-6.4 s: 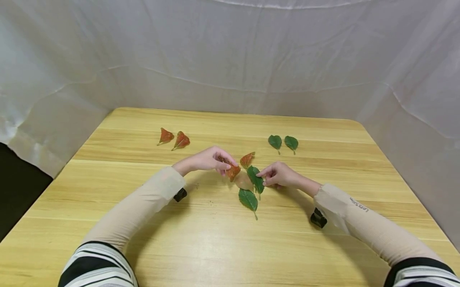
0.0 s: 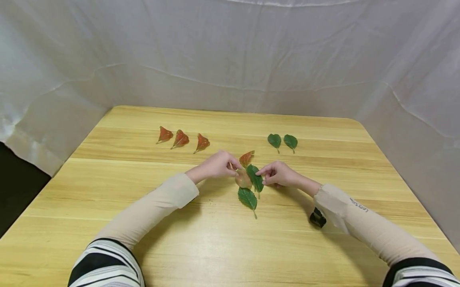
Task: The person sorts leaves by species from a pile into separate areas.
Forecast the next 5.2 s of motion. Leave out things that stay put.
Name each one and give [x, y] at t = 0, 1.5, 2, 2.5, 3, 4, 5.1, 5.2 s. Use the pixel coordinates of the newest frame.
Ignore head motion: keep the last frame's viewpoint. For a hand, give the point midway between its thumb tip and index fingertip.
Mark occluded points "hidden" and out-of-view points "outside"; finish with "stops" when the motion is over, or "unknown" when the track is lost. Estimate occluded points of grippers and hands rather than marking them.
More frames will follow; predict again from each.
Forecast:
narrow dark green leaf: [258, 184] [260, 183] [263, 182] [264, 182] [265, 182] [273, 179] [279, 164] [279, 162]

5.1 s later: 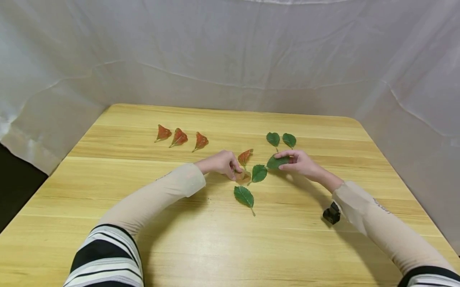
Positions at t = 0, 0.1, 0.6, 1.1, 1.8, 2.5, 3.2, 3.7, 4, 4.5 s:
narrow dark green leaf: [277, 163] [278, 160] [285, 154] [294, 143] [304, 135] [306, 142] [306, 142] [308, 143] [306, 142] hidden
right hand: [279, 164] [280, 164] [288, 155] [299, 146] [308, 139] [310, 144] [311, 144] [312, 138] [306, 139] [291, 142]

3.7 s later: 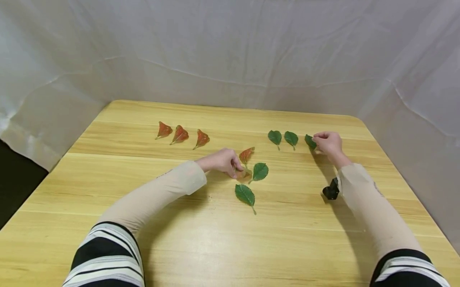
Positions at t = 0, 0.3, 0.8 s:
right hand: [314, 137] [308, 138] [293, 141]

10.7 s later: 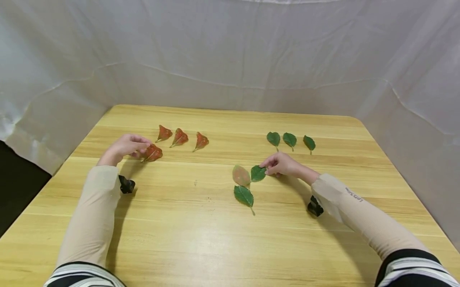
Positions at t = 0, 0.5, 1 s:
left hand: [152, 144] [151, 137] [161, 132]

